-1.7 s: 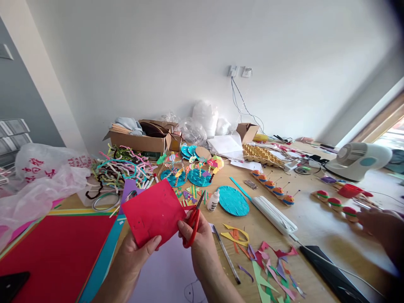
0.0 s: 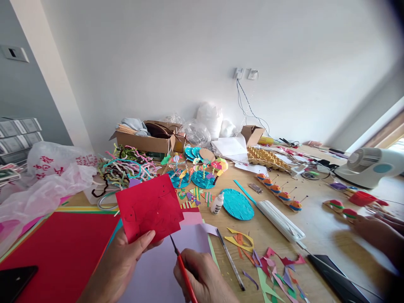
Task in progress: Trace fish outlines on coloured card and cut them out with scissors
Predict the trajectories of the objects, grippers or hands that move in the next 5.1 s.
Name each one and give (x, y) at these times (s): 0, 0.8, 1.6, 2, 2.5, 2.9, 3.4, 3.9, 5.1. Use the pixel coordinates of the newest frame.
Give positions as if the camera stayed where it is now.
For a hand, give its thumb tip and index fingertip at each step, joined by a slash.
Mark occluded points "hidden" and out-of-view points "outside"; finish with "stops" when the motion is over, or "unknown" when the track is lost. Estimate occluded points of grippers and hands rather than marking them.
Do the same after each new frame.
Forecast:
red-handled scissors: (181, 264) (183, 265) (184, 266) (186, 267) (188, 266) (189, 264) (192, 264) (195, 266) (203, 273)
red card with fish outline: (150, 210) (155, 214) (161, 218) (164, 219) (167, 220) (169, 223) (171, 225) (174, 227) (172, 228)
left hand: (157, 225)/(158, 217) (161, 229)/(160, 211) (165, 234)/(165, 224) (169, 236)/(165, 223) (175, 238)/(170, 226) (176, 240)/(171, 229) (177, 241)/(173, 232) (177, 245)/(177, 233) (176, 242)/(177, 228)
right hand: (173, 263)/(185, 280) (176, 264)/(185, 284) (178, 264)/(183, 288) (178, 261)/(178, 288) (181, 260)/(181, 288) (184, 260)/(180, 289) (185, 262)/(186, 289) (188, 264)/(185, 290) (197, 276)/(202, 302)

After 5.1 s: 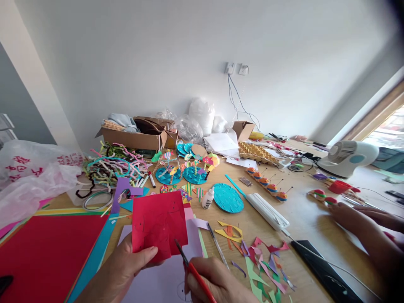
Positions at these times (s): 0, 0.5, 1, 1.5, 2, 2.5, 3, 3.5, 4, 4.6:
red card with fish outline: (159, 226) (157, 225) (159, 228) (160, 228) (160, 232) (163, 235) (164, 237) (164, 238) stops
left hand: (162, 240)/(165, 225) (160, 244)/(162, 231) (159, 245)/(163, 230) (159, 247)/(164, 233) (160, 242)/(162, 222) (160, 245)/(164, 223) (161, 249)/(162, 222) (161, 248)/(163, 230) (165, 251)/(170, 235) (166, 251)/(169, 233)
right hand: (184, 272)/(189, 296) (185, 270)/(183, 294) (183, 271)/(182, 292) (183, 271)/(185, 290) (182, 273)/(184, 292) (182, 275)/(185, 295) (180, 275)/(186, 294) (176, 276)/(185, 294) (174, 274)/(181, 292) (175, 262)/(175, 292)

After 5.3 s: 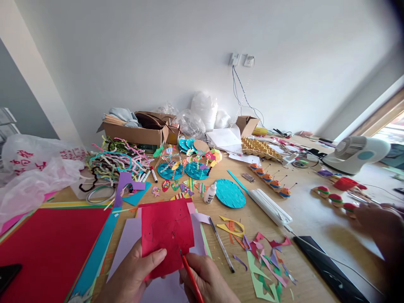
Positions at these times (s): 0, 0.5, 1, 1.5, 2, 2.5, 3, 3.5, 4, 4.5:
red-handled scissors: (186, 263) (190, 271) (190, 275) (189, 280) (189, 279) (190, 281) (190, 282) (192, 283) (192, 282) (223, 254)
red card with fish outline: (167, 235) (168, 237) (168, 240) (167, 242) (166, 241) (166, 244) (168, 245) (171, 248) (170, 245) (150, 236)
left hand: (168, 246)/(171, 232) (170, 250)/(171, 233) (163, 243)/(166, 234) (166, 242)/(168, 231) (166, 241)/(166, 230) (168, 245)/(167, 233) (168, 246)/(168, 237) (170, 249)/(169, 231) (169, 246)/(168, 237) (149, 227)/(151, 214)
right hand: (178, 260)/(184, 285) (178, 257)/(182, 281) (178, 261)/(180, 286) (174, 261)/(172, 285) (173, 260)/(169, 285) (173, 259)/(164, 278) (177, 262)/(168, 277) (181, 262)/(163, 247) (180, 270)/(172, 269) (216, 266)/(215, 265)

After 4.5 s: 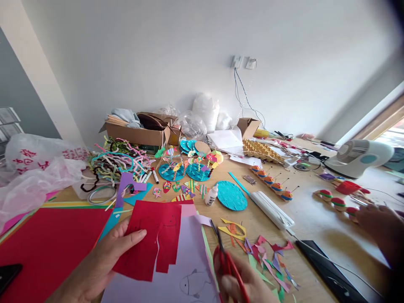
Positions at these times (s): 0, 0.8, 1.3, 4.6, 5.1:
red-handled scissors: (225, 258) (197, 213) (189, 217) hidden hidden
red card with fish outline: (151, 238) (158, 229) (152, 222) (136, 215) (140, 216)
left hand: (151, 229)/(153, 215) (147, 247)/(150, 221) (157, 235)/(155, 227) (150, 228)/(144, 223) (154, 231)/(147, 222)
right hand: (218, 270)/(217, 269) (184, 214)/(189, 217) (175, 216)/(180, 219) unknown

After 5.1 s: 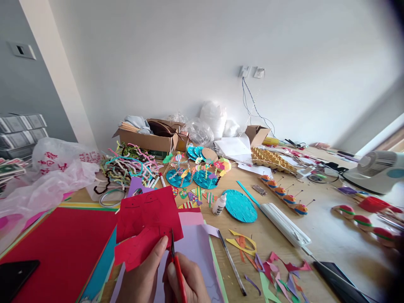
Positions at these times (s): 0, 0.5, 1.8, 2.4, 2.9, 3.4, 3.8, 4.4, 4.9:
red-handled scissors: hidden (177, 264) (180, 273) (181, 274) (180, 276) (181, 275) (181, 277) (181, 274) (180, 272)
red card with fish outline: (150, 221) (150, 222) (156, 222) (162, 224) (164, 225) (165, 225) stops
left hand: (163, 238)/(156, 227) (162, 239)/(158, 231) (162, 245)/(162, 248) (165, 251)/(159, 253) (164, 252)/(161, 253) unknown

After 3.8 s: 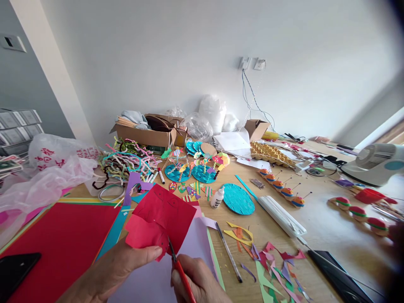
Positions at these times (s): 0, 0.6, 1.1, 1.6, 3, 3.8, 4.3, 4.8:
red-handled scissors: (178, 266) (178, 264) (177, 262) (177, 262) (190, 243) (170, 232) stops
red card with fish outline: (163, 218) (167, 218) (165, 220) (161, 222) (152, 238) stops
red card offcut: hidden hidden hidden hidden (160, 279) (130, 279) stops
left hand: (165, 246)/(162, 247) (167, 249)/(169, 243) (166, 250)/(164, 246) (162, 250)/(166, 252) (172, 289)/(178, 256) (117, 291)/(133, 255) (142, 244)/(152, 226) (146, 234)/(156, 223)
right hand: (169, 270)/(179, 289) (170, 267)/(177, 288) (170, 268)/(185, 282) (171, 268)/(183, 281) (185, 244)/(190, 250) (182, 244)/(174, 231) (181, 242)/(177, 230) (178, 244)/(174, 235)

